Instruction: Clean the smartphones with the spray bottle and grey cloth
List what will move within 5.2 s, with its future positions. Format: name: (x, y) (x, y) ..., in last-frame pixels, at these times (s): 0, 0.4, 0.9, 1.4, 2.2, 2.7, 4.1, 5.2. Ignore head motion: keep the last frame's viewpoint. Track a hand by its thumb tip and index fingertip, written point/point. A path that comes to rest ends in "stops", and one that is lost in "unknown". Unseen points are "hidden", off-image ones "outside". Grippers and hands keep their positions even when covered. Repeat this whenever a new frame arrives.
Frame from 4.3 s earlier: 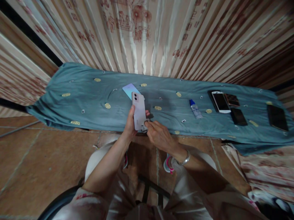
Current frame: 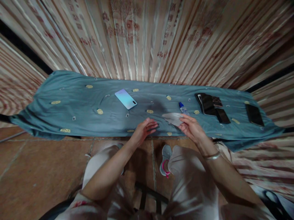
grey cloth: (173, 119) (153, 122) (151, 122) (148, 117) (146, 117) (147, 117) (149, 125) (132, 103)
spray bottle with blue cap: (183, 109) (183, 109) (183, 108) (165, 122) (158, 124) (166, 118) (179, 114) (179, 114)
left hand: (150, 117)/(155, 121) (154, 121)/(152, 121) (151, 120)/(150, 120) (149, 116)/(147, 116) (148, 117)/(148, 116) (147, 117)/(146, 116) (148, 120)/(149, 118) (124, 106)/(122, 104)
right hand: (178, 119)/(179, 116) (165, 114)/(163, 111) (178, 108)/(179, 107) (164, 115)/(156, 107) (151, 120)/(149, 113) (160, 113)/(159, 105) (151, 123)/(150, 125) (134, 101)/(134, 102)

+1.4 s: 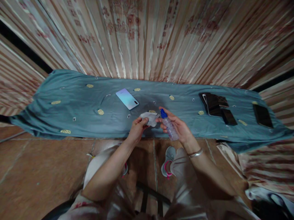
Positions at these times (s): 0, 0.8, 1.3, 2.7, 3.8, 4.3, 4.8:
blue gradient smartphone: (127, 99) (127, 99) (127, 99) (127, 99) (125, 99) (129, 108) (139, 110)
grey cloth: (150, 119) (148, 118) (149, 118) (151, 127) (134, 103) (137, 112) (144, 117)
spray bottle with blue cap: (169, 125) (160, 126) (169, 120) (182, 115) stops
left hand: (151, 118)/(149, 117) (150, 118)/(150, 117) (149, 118)/(148, 117) (150, 121)/(151, 119) (125, 106)/(123, 104) (127, 107)/(126, 112) (134, 106)/(138, 110)
right hand: (167, 117)/(159, 108) (154, 122)/(151, 114) (163, 114)/(162, 105) (154, 125)/(153, 126) (136, 101)/(136, 102) (140, 110)/(139, 109) (146, 117)/(147, 116)

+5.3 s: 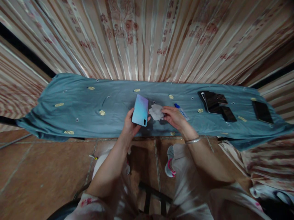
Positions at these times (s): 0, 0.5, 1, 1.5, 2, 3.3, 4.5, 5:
blue gradient smartphone: (141, 110) (147, 116) (145, 117) (148, 118) (149, 119) (150, 119) (145, 115) (145, 114)
grey cloth: (156, 112) (152, 105) (145, 109) (144, 111) (144, 112) (158, 107) (148, 108) (136, 119)
left hand: (135, 107)/(140, 107) (142, 113)/(147, 110) (141, 112)/(144, 113) (141, 110)/(149, 113) (149, 116)/(151, 117) (152, 119)/(152, 114) (137, 109)/(147, 110) (134, 109)/(141, 117)
right hand: (159, 112)/(160, 111) (154, 111)/(149, 107) (149, 116)/(143, 112) (150, 118)/(142, 113) (152, 119)/(143, 115) (158, 108)/(156, 108) (151, 115)/(146, 110) (143, 124)/(134, 121)

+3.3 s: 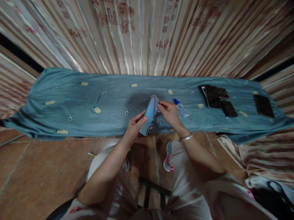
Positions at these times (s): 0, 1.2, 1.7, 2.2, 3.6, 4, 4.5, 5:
blue gradient smartphone: (148, 116) (143, 112) (142, 111) (137, 108) (146, 116) (149, 117) (149, 116) (149, 111)
grey cloth: (156, 103) (146, 105) (132, 116) (133, 122) (143, 108) (150, 99) (156, 105) (155, 110)
left hand: (150, 117)/(149, 111) (133, 106)/(145, 107) (130, 106)/(138, 114) (127, 104)/(141, 108) (142, 110)/(147, 111) (150, 114)/(151, 110) (150, 114)/(149, 110) (148, 111)/(148, 106)
right hand: (157, 105)/(154, 105) (149, 111)/(143, 107) (140, 121)/(131, 119) (140, 125)/(133, 126) (150, 114)/(140, 110) (154, 105)/(148, 100) (156, 104)/(152, 101) (153, 105)/(153, 107)

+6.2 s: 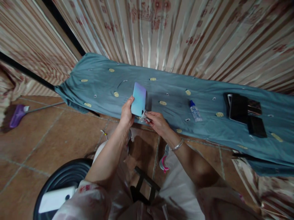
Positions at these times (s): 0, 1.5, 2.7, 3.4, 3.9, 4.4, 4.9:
blue gradient smartphone: (139, 100) (139, 95) (151, 111) (153, 108) (147, 107) (149, 109) (152, 114)
grey cloth: (144, 116) (142, 114) (153, 95) (160, 99) (143, 99) (145, 100) (154, 95)
left hand: (134, 96)/(135, 98) (139, 94)/(137, 88) (153, 109)/(153, 104) (152, 106)/(154, 102) (143, 99)/(149, 102) (145, 102)/(150, 105) (154, 110)/(155, 106)
right hand: (143, 112)/(143, 116) (140, 110)/(142, 113) (160, 99)/(154, 92) (161, 101)/(158, 95) (149, 107)/(142, 100) (150, 107)/(145, 100) (159, 101)/(155, 94)

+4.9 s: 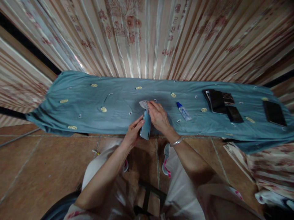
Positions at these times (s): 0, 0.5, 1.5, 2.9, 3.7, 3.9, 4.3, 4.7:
blue gradient smartphone: (146, 123) (145, 120) (141, 116) (141, 121) (129, 116) (130, 115) (132, 115) (132, 116)
grey cloth: (144, 105) (150, 109) (150, 112) (148, 117) (144, 126) (144, 126) (143, 130) (142, 128)
left hand: (147, 120)/(147, 115) (145, 120)/(145, 114) (139, 114)/(141, 110) (138, 118)/(141, 110) (132, 115)/(112, 101) (134, 115)/(109, 101) (140, 117)/(108, 98) unknown
right hand: (150, 109)/(144, 103) (151, 108)/(147, 106) (146, 109)/(147, 114) (145, 117)/(146, 119) (142, 125)/(143, 127) (142, 125)/(143, 128) (140, 125)/(141, 130) (141, 127)/(142, 133)

